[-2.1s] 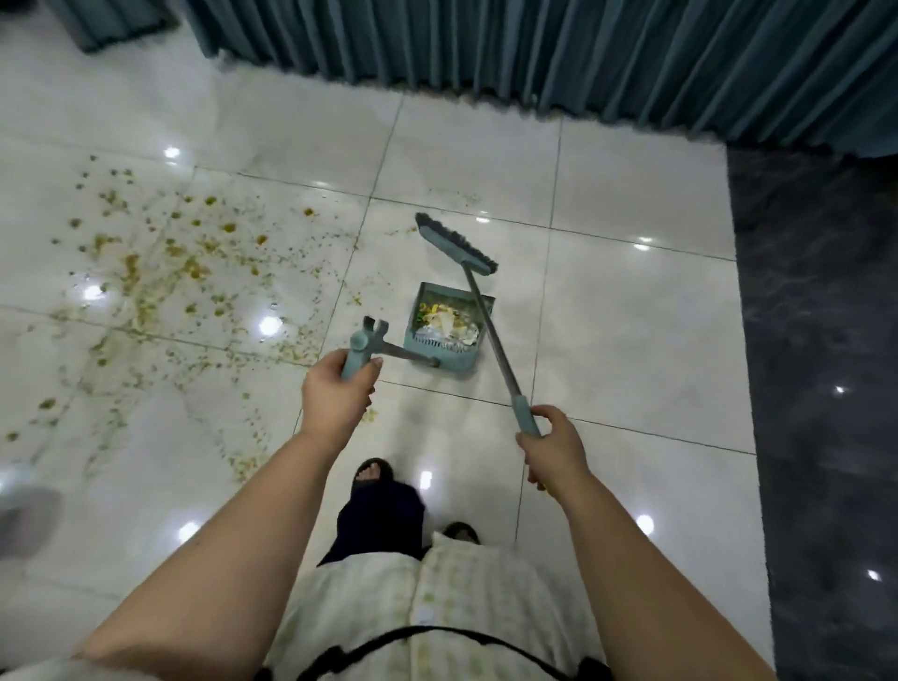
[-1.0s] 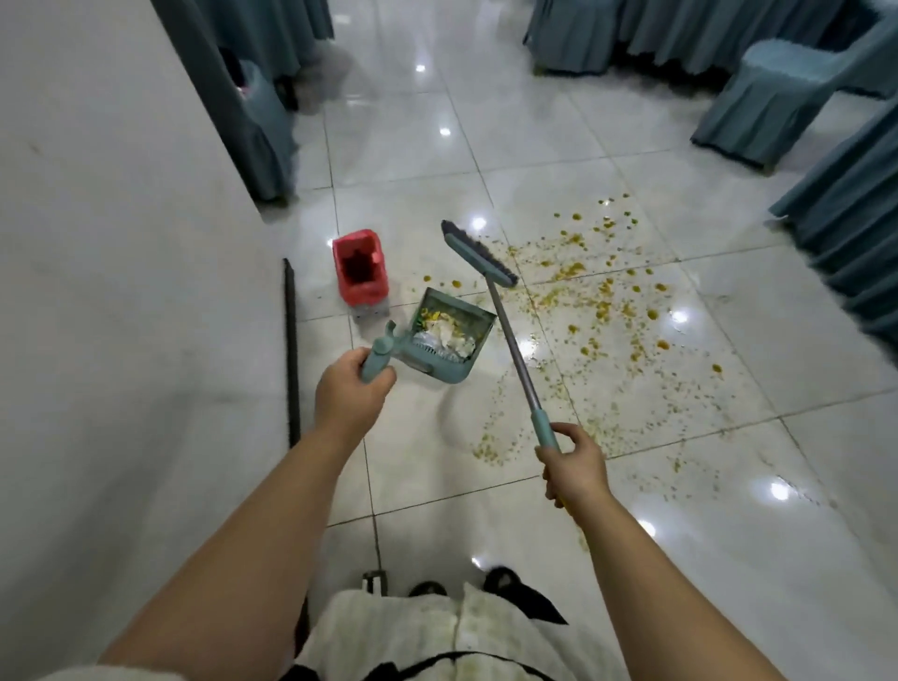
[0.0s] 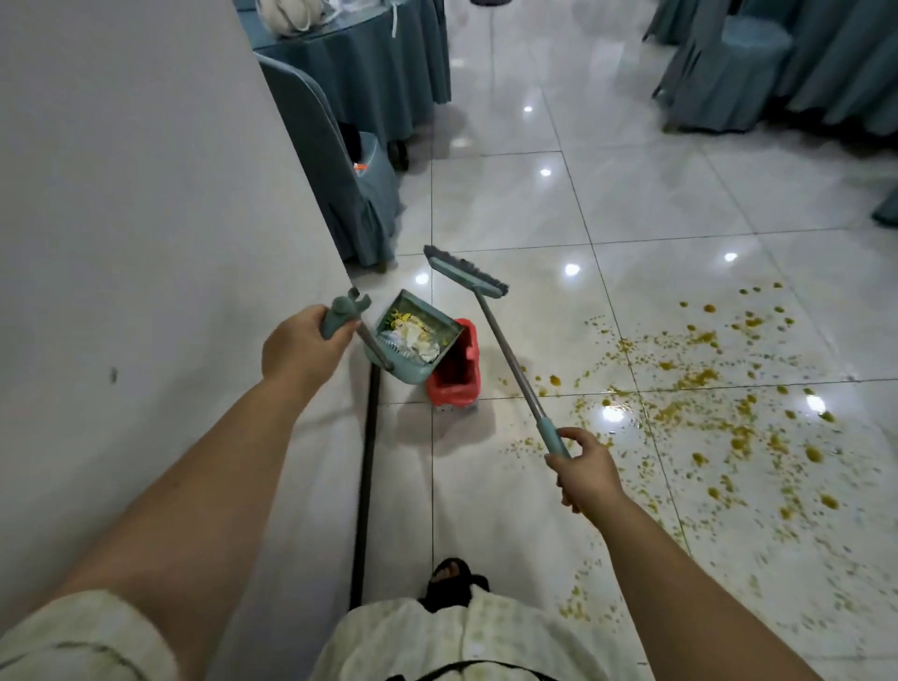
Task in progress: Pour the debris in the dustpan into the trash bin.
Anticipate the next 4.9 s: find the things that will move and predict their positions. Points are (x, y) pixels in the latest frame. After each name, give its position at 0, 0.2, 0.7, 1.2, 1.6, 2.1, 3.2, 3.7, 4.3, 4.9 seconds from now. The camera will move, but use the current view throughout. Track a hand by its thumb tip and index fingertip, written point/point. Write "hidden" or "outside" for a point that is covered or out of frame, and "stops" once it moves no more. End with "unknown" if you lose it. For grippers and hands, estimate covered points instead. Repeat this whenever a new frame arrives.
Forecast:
green long-handled dustpan: (411, 340) (403, 307) (419, 275) (448, 270) (477, 276) (482, 281) (490, 287) (481, 261) (448, 194) (438, 192)
green broom: (501, 337) (495, 309) (511, 275) (530, 274) (554, 279) (574, 279) (562, 294) (546, 274) (483, 175) (452, 151)
crumpled paper and food debris: (413, 336) (404, 306) (425, 279) (452, 280) (484, 288) (495, 295) (439, 374) stops
left hand: (356, 319)/(337, 335) (350, 264)/(329, 270) (386, 214)/(368, 201) (479, 215)/(470, 200) (524, 230)/(514, 211) (519, 252)/(515, 234) (456, 312)/(493, 300) (433, 237)/(430, 213) (418, 149)/(404, 150) (433, 175)/(424, 178)
right hand: (552, 452)/(555, 432) (543, 424)/(547, 405) (555, 380)/(558, 362) (565, 383)/(566, 365) (583, 388)/(583, 371) (597, 399)/(599, 381) (589, 406)/(592, 385) (589, 380)/(588, 360) (521, 215)/(516, 222) (468, 172)/(466, 166)

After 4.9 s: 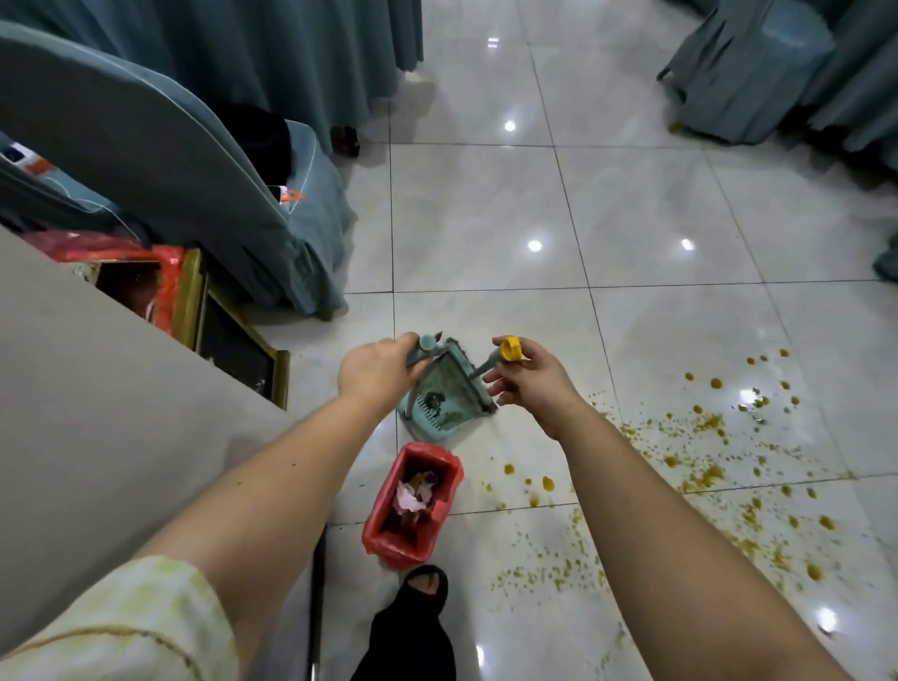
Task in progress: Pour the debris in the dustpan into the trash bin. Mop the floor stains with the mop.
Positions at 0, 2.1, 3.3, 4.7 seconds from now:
green long-handled dustpan: (442, 395) (457, 357) (548, 519) hidden
green broom: (483, 368) (427, 323) (514, 433) hidden
left hand: (431, 354)/(413, 345) (419, 330)/(410, 315) (704, 657)/(719, 645) unknown
right hand: (501, 370)/(494, 348) (407, 346)/(423, 330) outside unknown

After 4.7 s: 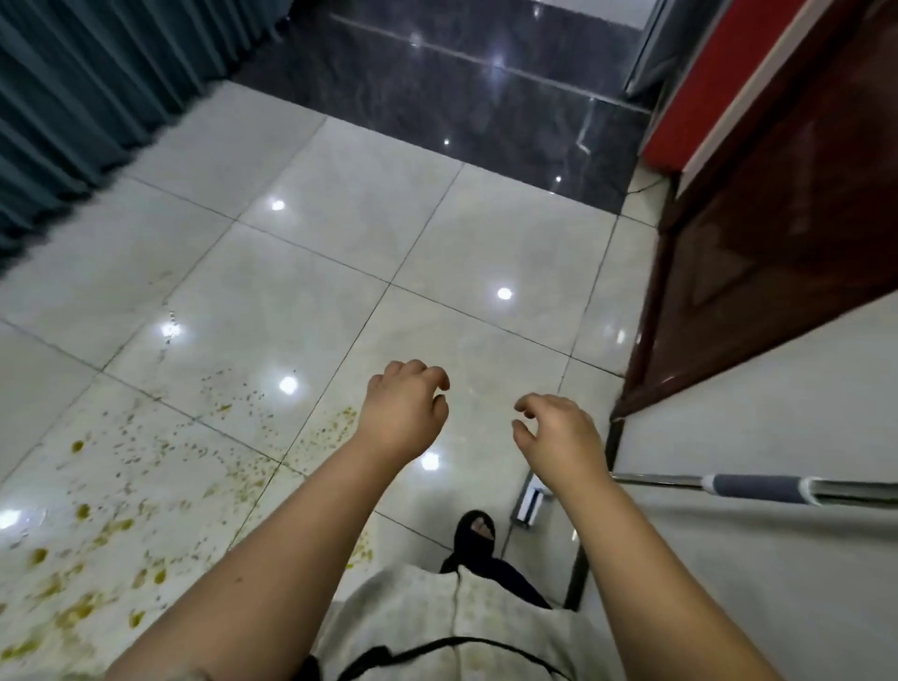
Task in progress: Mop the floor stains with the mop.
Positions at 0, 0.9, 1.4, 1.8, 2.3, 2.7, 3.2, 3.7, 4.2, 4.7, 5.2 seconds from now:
white-handled sponge mop: (758, 487) (758, 487) (856, 528) (847, 409) (603, 273) (449, 278) (428, 283) (415, 259) (351, 224) (398, 290) (362, 301)
left hand: (440, 390)/(445, 375) (792, 421)/(824, 418) (854, 519)/(849, 509) (849, 417)/(850, 400) (573, 262)/(581, 256) (413, 241)/(421, 241) (406, 235)/(379, 250) (399, 212)/(404, 212) (343, 189)/(344, 180) (403, 243)/(402, 242) (371, 251)/(372, 244)
right hand: (518, 416)/(517, 399) (839, 478)/(833, 486) outside outside (646, 178)/(665, 186) (453, 187)/(465, 188) (466, 213)/(451, 192) (445, 153)/(453, 177) (409, 68)/(400, 112) (468, 169)/(469, 171) (433, 177)/(438, 163)

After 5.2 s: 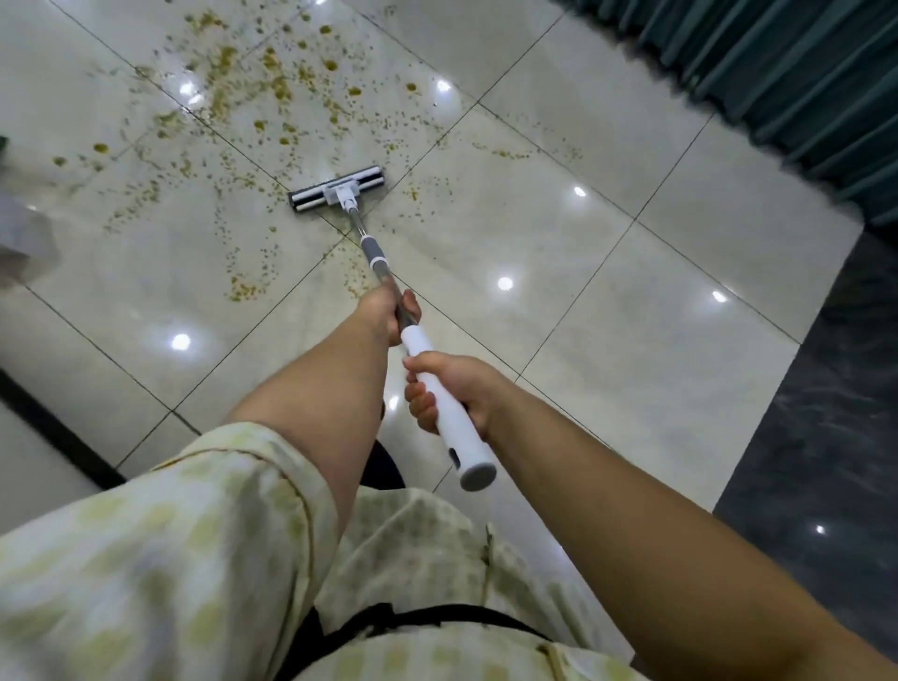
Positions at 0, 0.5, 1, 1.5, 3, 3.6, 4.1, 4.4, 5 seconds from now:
white-handled sponge mop: (394, 295) (300, 75) (276, 25) (301, 102) outside outside (493, 136) (525, 212) (489, 417)
left hand: (400, 294)/(401, 293) (312, 93)/(324, 110) (290, 52)/(300, 58) (322, 135)/(332, 142) (374, 14)/(380, 20) (390, 20)/(403, 24) (478, 155)/(497, 163) (507, 221)/(522, 235) (486, 390)/(491, 397)
right hand: (403, 369)/(417, 380) (300, 128)/(308, 128) (277, 72)/(285, 73) (308, 168)/(313, 164) (375, 22)/(379, 21) (401, 16)/(406, 18) (520, 180)/(532, 188) (562, 268)/(572, 284) (520, 523)/(528, 553)

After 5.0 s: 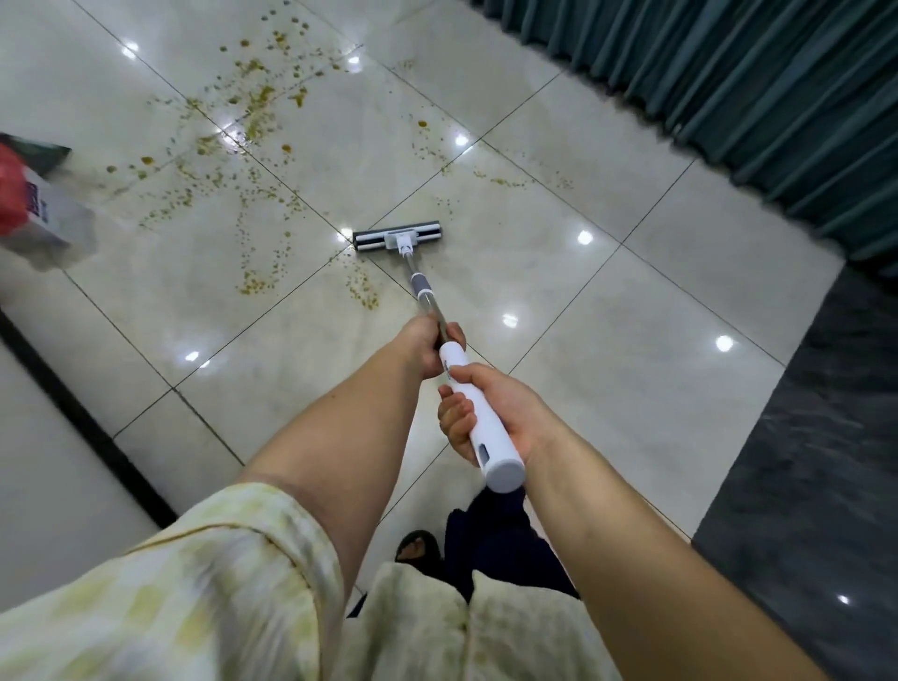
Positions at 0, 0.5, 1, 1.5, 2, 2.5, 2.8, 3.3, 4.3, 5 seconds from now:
white-handled sponge mop: (434, 316) (421, 398) (548, 627) (525, 560) (398, 299) (330, 116) (285, 21) outside outside (191, 132)
left hand: (444, 320)/(447, 324) (432, 379)/(433, 393) (530, 552)/(536, 576) (504, 528)/(512, 531) (409, 314)/(415, 317) (349, 149)/(356, 152) (305, 68)/(309, 70) (248, 16)/(250, 10) (219, 38)/(224, 42) (225, 157)/(228, 168)
right hand: (442, 376)/(444, 394) (424, 499)/(435, 518) outside outside (418, 367)/(434, 386) (336, 126)/(347, 139) (279, 16)/(291, 25) outside (176, 5)/(172, 11) (178, 162)/(172, 179)

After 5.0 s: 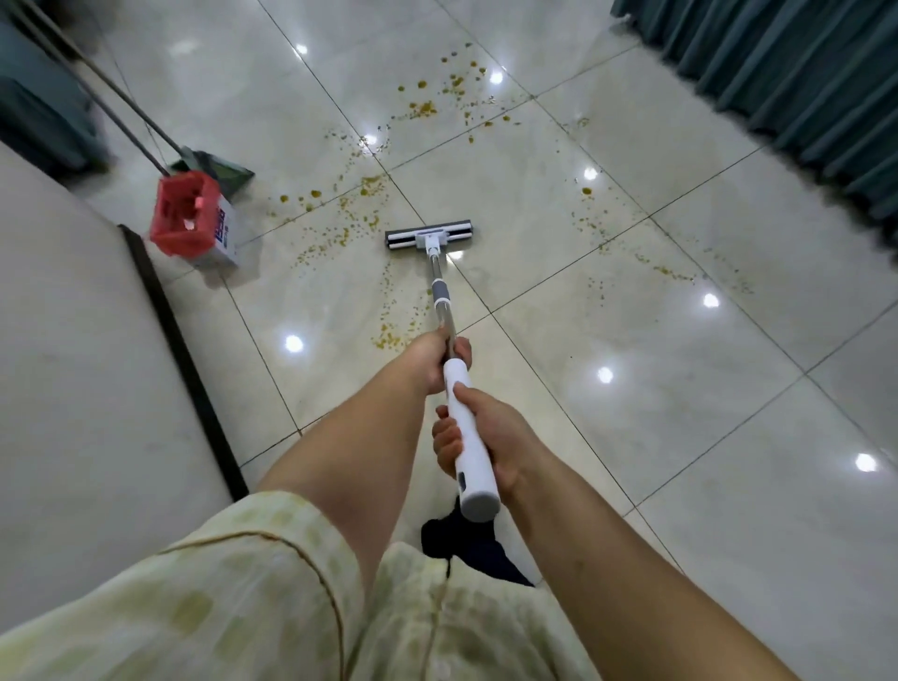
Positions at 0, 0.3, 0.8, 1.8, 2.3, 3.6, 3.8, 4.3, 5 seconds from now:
white-handled sponge mop: (446, 320) (414, 448) (393, 659) outside (325, 366) (203, 2) (202, 7) (183, 76) (174, 128)
left hand: (457, 323)/(459, 338) (434, 426)/(436, 445) (421, 595)/(427, 613) (491, 622)/(501, 660) (365, 351)/(368, 375) (242, 54)/(239, 47) (242, 55)/(240, 52) (236, 113)/(232, 122) (231, 161)/(225, 170)
right hand: (445, 387)/(439, 414) (406, 543)/(401, 582) outside outside (330, 489)/(335, 483) (173, 11)/(167, 21) (171, 21)/(165, 26) (140, 98)/(130, 105) (98, 140)/(95, 151)

